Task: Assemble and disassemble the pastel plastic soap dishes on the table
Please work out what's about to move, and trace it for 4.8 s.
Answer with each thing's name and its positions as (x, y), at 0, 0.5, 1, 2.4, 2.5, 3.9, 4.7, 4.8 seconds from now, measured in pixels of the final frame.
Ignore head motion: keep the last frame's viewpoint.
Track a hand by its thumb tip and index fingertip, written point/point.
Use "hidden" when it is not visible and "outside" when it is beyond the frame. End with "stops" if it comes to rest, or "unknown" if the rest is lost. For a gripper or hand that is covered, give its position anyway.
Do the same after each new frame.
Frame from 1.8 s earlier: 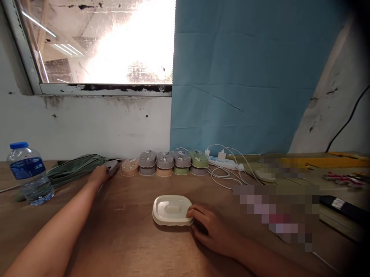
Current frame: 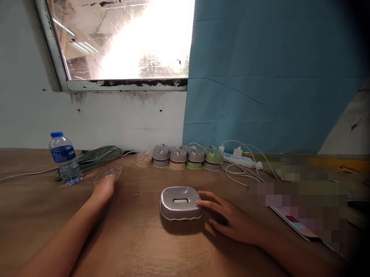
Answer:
gray slotted soap dish insert: (181, 202) (182, 205) (182, 205) (181, 202) (182, 202) (180, 207) (129, 178) (125, 173)
clear soap dish lid with sticker: hidden (180, 183) (181, 190) (181, 191) (182, 191) (180, 199) (129, 173) (125, 169)
right hand: (214, 221)/(197, 204) (213, 216)/(202, 193) (212, 221)/(195, 197) (209, 217)/(196, 196) (210, 218)/(195, 197) (211, 222)/(196, 197) (213, 223)/(197, 203) (213, 222)/(197, 210)

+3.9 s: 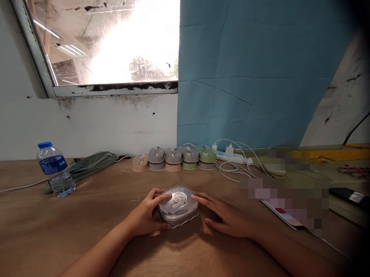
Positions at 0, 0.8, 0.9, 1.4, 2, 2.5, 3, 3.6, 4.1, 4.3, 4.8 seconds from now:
gray slotted soap dish insert: (178, 209) (126, 184) (122, 180) (125, 164) (125, 163) (125, 163) (125, 165) (125, 165) (125, 159) (136, 152) (142, 157)
clear soap dish lid with sticker: (177, 202) (125, 179) (121, 176) (125, 161) (126, 160) (126, 160) (124, 162) (124, 162) (125, 156) (136, 148) (142, 153)
left hand: (168, 230)/(172, 196) (131, 194)/(123, 182) (128, 187)/(120, 177) (128, 171)/(121, 164) (131, 166)/(124, 159) (129, 167)/(124, 160) (139, 187)/(138, 177) (146, 193)/(145, 187) (129, 162)/(117, 156) (140, 156)/(127, 148) (149, 165)/(133, 152)
right hand: (209, 221)/(193, 198) (210, 223)/(194, 204) (210, 222)/(195, 210) (210, 221)/(196, 211) (210, 220)/(196, 210) (210, 220)/(196, 210) (208, 220)/(195, 211) (210, 207)/(204, 207) (212, 209)/(203, 206) stops

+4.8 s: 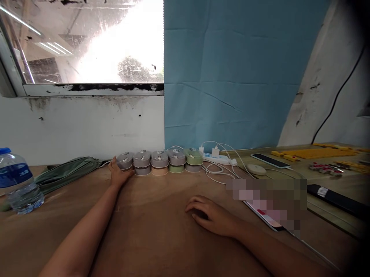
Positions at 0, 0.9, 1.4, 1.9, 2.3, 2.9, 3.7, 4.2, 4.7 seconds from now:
gray slotted soap dish insert: (125, 162) (122, 164) (122, 164) (122, 164) (122, 164) (122, 164) (122, 164) (126, 160) (130, 175)
clear soap dish lid with sticker: (125, 158) (122, 159) (122, 159) (122, 159) (122, 159) (122, 159) (122, 159) (126, 157) (132, 172)
left hand: (133, 170)/(115, 157) (130, 178)/(108, 168) (136, 213)/(130, 223) (136, 213)/(130, 222) (136, 213)/(130, 222) (136, 213)/(130, 222) (133, 205)/(129, 210) (133, 165)/(118, 155) unknown
right hand: (196, 216)/(186, 213) (195, 217)/(187, 215) (195, 219)/(203, 222) (195, 219)/(207, 223) stops

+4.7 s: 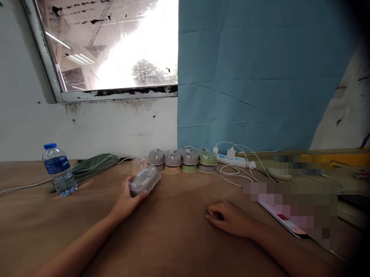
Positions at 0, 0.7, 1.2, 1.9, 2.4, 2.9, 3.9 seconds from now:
cream soap dish base: hidden (166, 222) (155, 217) (147, 208) (148, 208) (150, 207) (152, 208)
gray slotted soap dish insert: (147, 172) (162, 209) (152, 205) (131, 177) (116, 172) (123, 165) (122, 167)
clear soap dish lid with sticker: (147, 168) (162, 202) (170, 183) (178, 187) (178, 187) (178, 187) (173, 192)
right hand: (209, 217)/(220, 221) (188, 223)/(181, 196) (173, 196)/(172, 178) (168, 214)/(159, 210) (167, 214)/(159, 213) (173, 206)/(163, 196) (178, 179)/(180, 183)

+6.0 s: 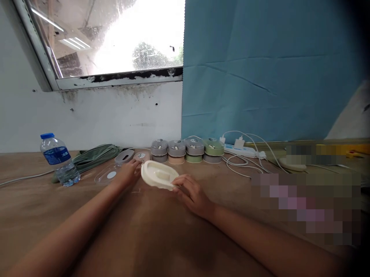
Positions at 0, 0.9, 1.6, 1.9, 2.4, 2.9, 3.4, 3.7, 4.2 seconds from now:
cream soap dish base: (160, 175) (159, 175) (140, 158) stops
pink slotted soap dish insert: (141, 158) (174, 208) (173, 206) (172, 204) (169, 211) stops
clear soap dish lid with sticker: (141, 155) (174, 199) (173, 197) (172, 196) (166, 195) (142, 187) (125, 170) (107, 172) (107, 173)
cream soap dish base: hidden (174, 225) (172, 224) (171, 222) (169, 231) stops
left hand: (140, 171)/(143, 165) (149, 190)/(156, 187) (140, 165)/(142, 163) (159, 175)/(161, 162) (161, 205)/(160, 179) (136, 182)/(139, 183) (131, 178)/(131, 179) (109, 176)/(110, 177) (113, 176)/(112, 176)
right hand: (176, 188)/(172, 187) (182, 177)/(178, 170) (181, 184)/(179, 185) (180, 183)/(177, 180) (175, 186)/(174, 172) (175, 190)/(172, 181) (174, 190)/(171, 184) stops

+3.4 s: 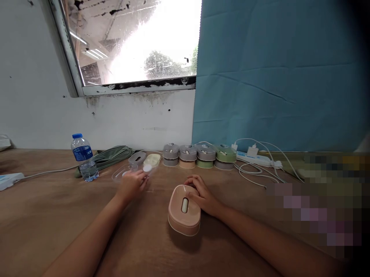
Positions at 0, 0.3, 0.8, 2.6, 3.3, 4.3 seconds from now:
pink slotted soap dish insert: (184, 209) (184, 209) (184, 209) (140, 154) stops
clear soap dish lid with sticker: (143, 169) (126, 171) stops
cream soap dish base: (184, 229) (184, 230) (184, 230) (176, 200) (179, 195) (158, 157)
left hand: (147, 178)/(147, 179) (127, 174)/(126, 176) (130, 175)/(129, 175) (139, 159)/(139, 157) (178, 211)/(180, 208) (157, 164)/(156, 162)
right hand: (188, 192)/(185, 186) (188, 192)/(185, 187) (188, 192)/(184, 188) (189, 208)/(183, 208) (190, 204)/(184, 202) (189, 205)/(186, 207)

